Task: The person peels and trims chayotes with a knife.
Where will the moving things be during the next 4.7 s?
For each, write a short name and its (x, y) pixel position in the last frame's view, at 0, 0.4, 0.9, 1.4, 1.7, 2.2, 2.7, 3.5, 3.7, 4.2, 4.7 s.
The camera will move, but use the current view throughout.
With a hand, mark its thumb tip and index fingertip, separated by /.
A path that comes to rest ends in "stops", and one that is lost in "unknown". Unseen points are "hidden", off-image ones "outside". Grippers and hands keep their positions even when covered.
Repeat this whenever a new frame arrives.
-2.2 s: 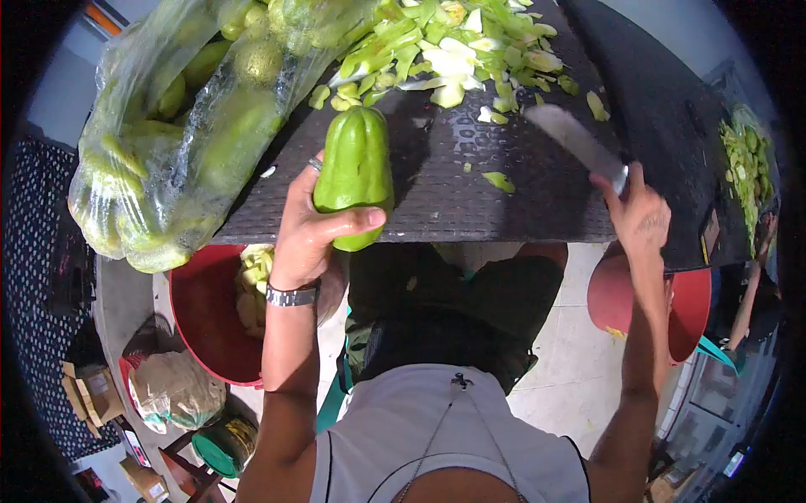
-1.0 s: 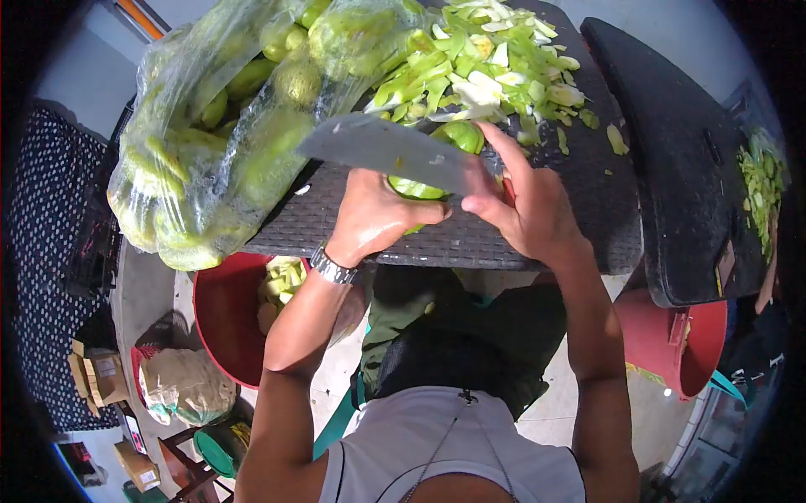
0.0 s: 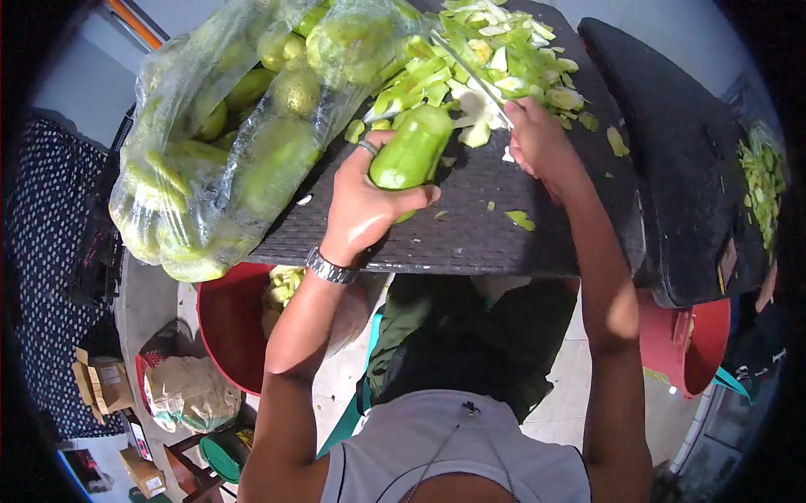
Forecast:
green chayote: (411, 153) (357, 123) (478, 167) (486, 168) (468, 178) (437, 154) (449, 173) (448, 164) (451, 164) (452, 165) (465, 185)
large knife with red handle: (486, 93) (502, 90) (533, 120) (473, 188) (488, 155) (501, 105) (449, 158) (515, 93) (450, 142) (486, 109) (466, 195)
left hand: (436, 187)/(411, 143) (294, 116)/(389, 84) (495, 196)/(492, 151) (507, 214)/(485, 155) (486, 213)/(488, 172) (453, 195)/(455, 148) (466, 209)/(456, 172) (471, 221)/(448, 145) (468, 210)/(458, 147) (461, 227)/(455, 143) (453, 243)/(459, 166)
right hand: (508, 103)/(504, 119) (526, 96)/(515, 110) (556, 138)/(550, 136) (501, 228)/(536, 188) (514, 190)/(536, 166) (525, 126)/(545, 150) (486, 186)/(517, 164) (539, 126)/(547, 138) (493, 169)/(521, 170) (520, 147)/(538, 158) (515, 217)/(536, 192)

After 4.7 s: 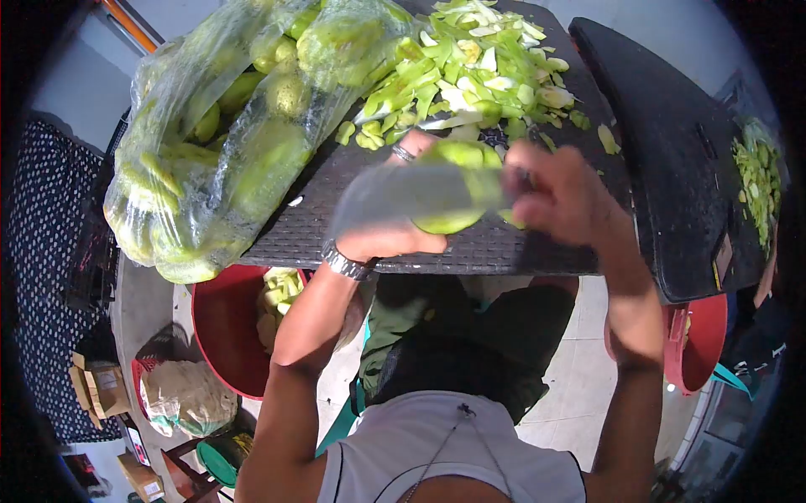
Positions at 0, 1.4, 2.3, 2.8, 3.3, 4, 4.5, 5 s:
green chayote: (453, 184) (457, 167) (422, 195) (406, 183) (408, 191) (369, 201) (433, 183) (436, 185)
large knife with red handle: (453, 192) (444, 189) (411, 170) (489, 128) (471, 112) (504, 142) (418, 229) (419, 240)
left hand: (442, 242)/(447, 165) (447, 218)/(468, 192) (432, 236)/(436, 182) (413, 229)/(429, 179) (408, 247)/(447, 204) (321, 164)/(390, 153) (403, 142)/(456, 155) (408, 145)/(461, 154)
right hand: (502, 213)/(524, 189) (480, 232)/(521, 201) (453, 200)/(484, 178) (497, 159)/(501, 168) (495, 147)/(514, 149) (508, 165)/(515, 183) (453, 270)/(492, 224) (454, 273)/(494, 229)

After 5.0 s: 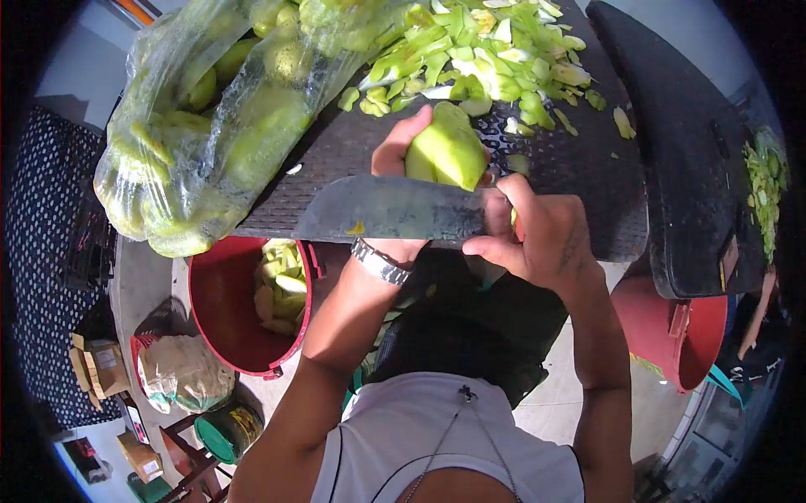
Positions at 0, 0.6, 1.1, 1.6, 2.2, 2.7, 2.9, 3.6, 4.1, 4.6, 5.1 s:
green chayote: (446, 153) (421, 174) (421, 142) (435, 149) (436, 155) (435, 156) (438, 159) (430, 142) (430, 137) (432, 140) (425, 149)
large knife with red handle: (426, 211) (461, 126) (488, 77) (426, 157) (441, 136) (436, 139) (454, 125) (441, 89) (412, 164) (421, 170) (490, 91)
left hand: (416, 110)/(473, 122) (379, 119)/(424, 108) (388, 103)/(435, 103) (397, 117)/(438, 117) (395, 122)/(442, 117) (389, 128)/(443, 120) (401, 130)/(458, 121) (397, 114)/(433, 112) (383, 123)/(415, 118) (391, 125)/(412, 116) (388, 120)/(436, 114)
right hand: (462, 249)/(507, 204) (494, 172)/(523, 158) (496, 151)/(497, 156) (482, 197)/(499, 169) (491, 174)/(507, 153) (481, 174)/(503, 156) (492, 153)/(511, 135) (467, 139)/(502, 145) (448, 207)/(490, 180) (464, 213)/(501, 186) (515, 121)/(538, 116)

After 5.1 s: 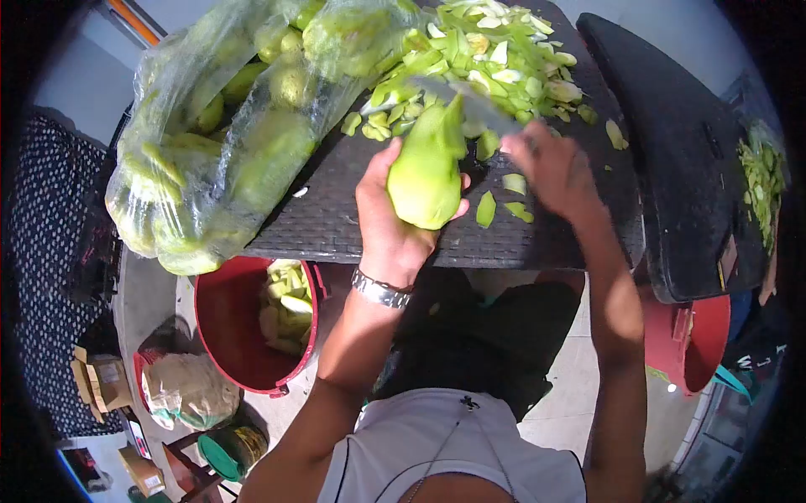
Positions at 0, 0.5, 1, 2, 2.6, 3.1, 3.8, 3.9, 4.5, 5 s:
green chayote: (426, 172) (429, 154) (434, 183) (437, 163) (437, 164) (429, 192) (443, 193) (434, 189) (407, 166) (431, 176)
large knife with red handle: (485, 113) (410, 185) (439, 166) (415, 210) (422, 211) (485, 117) (456, 173) (480, 158) (475, 144) (496, 81)
left hand: (390, 146)/(435, 138) (391, 138)/(430, 131) (397, 150)/(421, 141) (404, 138)/(444, 138) (404, 145)/(442, 147) (395, 154)/(446, 159) (410, 166)/(455, 159) (401, 154)/(451, 153) (367, 132)/(420, 131) (397, 129)/(449, 136)
right hand: (509, 141)/(532, 135) (448, 220)/(487, 192) (480, 199)/(514, 182) (466, 240)/(492, 211) (468, 234)/(497, 195) (507, 160)/(528, 147) (493, 193)/(514, 168) (512, 178)/(529, 160) (502, 186)/(522, 172) (521, 102)/(536, 117)

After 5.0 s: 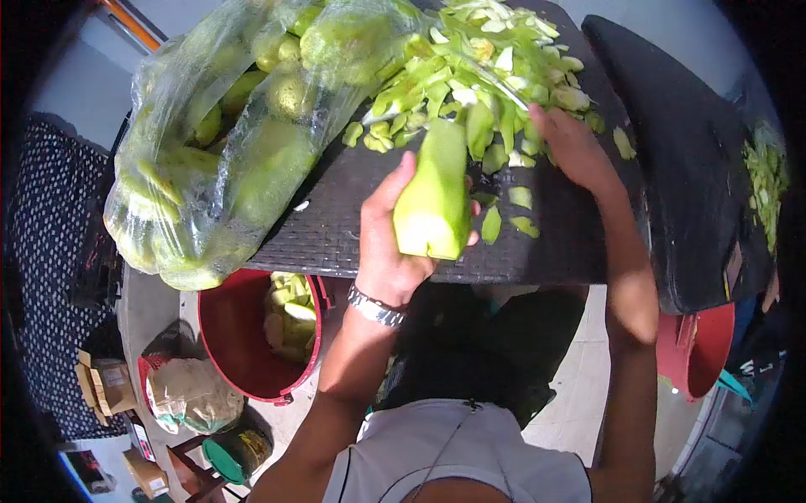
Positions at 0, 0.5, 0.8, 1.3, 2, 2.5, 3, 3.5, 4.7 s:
green chayote: (435, 195) (434, 180) (450, 192) (473, 206) (491, 258) (440, 180) (455, 195) (441, 186) (437, 183)
large knife with red handle: (501, 89) (451, 138) (472, 141) (443, 272) (465, 68) (430, 215) (427, 256) (446, 225) (416, 228)
left hand: (399, 147)/(453, 153) (404, 134)/(436, 132) (453, 192)/(469, 169) (477, 257)/(483, 206) (497, 301)/(508, 220) (403, 160)/(450, 160) (422, 158)/(469, 167) (406, 157)/(444, 155) (404, 156)/(431, 157)
right hand: (528, 112)/(543, 127) (484, 188)/(509, 181) (502, 203)/(516, 173) (511, 302)/(506, 159) (488, 75)/(500, 74) (475, 265)/(496, 219) (461, 297)/(498, 240) (481, 261)/(516, 228) (456, 266)/(484, 226)

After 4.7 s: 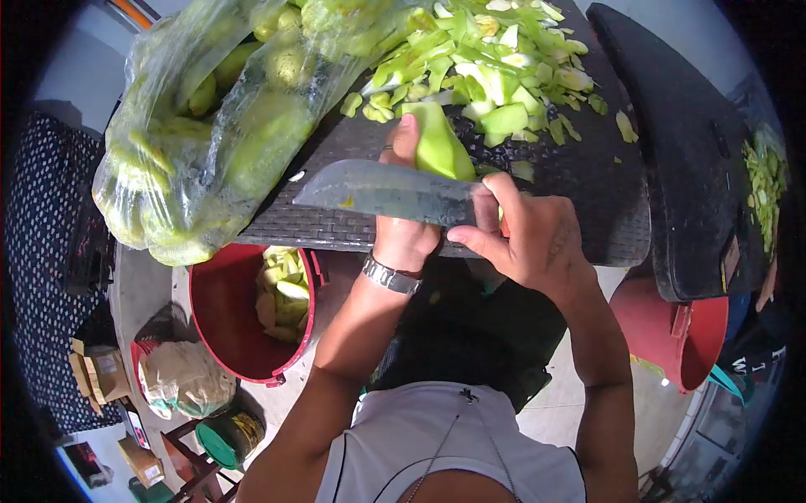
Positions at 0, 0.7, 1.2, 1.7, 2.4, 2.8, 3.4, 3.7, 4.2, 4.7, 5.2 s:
green chayote: (441, 151) (462, 155) (459, 177) (451, 157) (455, 157) (458, 159) (464, 191) (449, 167) (462, 177) (455, 172) (453, 175)
large knife with red handle: (418, 196) (432, 198) (505, 110) (424, 222) (432, 210) (436, 210) (456, 145) (524, 90) (437, 173) (449, 139) (488, 104)
left hand: (407, 122)/(434, 125) (421, 129)/(463, 133) (416, 131)/(473, 141) (414, 125)/(463, 128) (422, 128)/(472, 129) (422, 128)/(471, 131) (411, 144)/(461, 145) (412, 125)/(457, 125) (425, 139)/(457, 139) (426, 125)/(449, 122) (421, 129)/(456, 133)
right hand: (459, 237)/(489, 196) (483, 231)/(508, 203) (532, 159)/(556, 152) (463, 256)/(501, 199) (474, 248)/(511, 194) (482, 240)/(518, 201) (502, 185)/(527, 163) (547, 108)/(536, 157) (484, 211)/(514, 181) (500, 170)/(522, 160) (521, 141)/(541, 135)

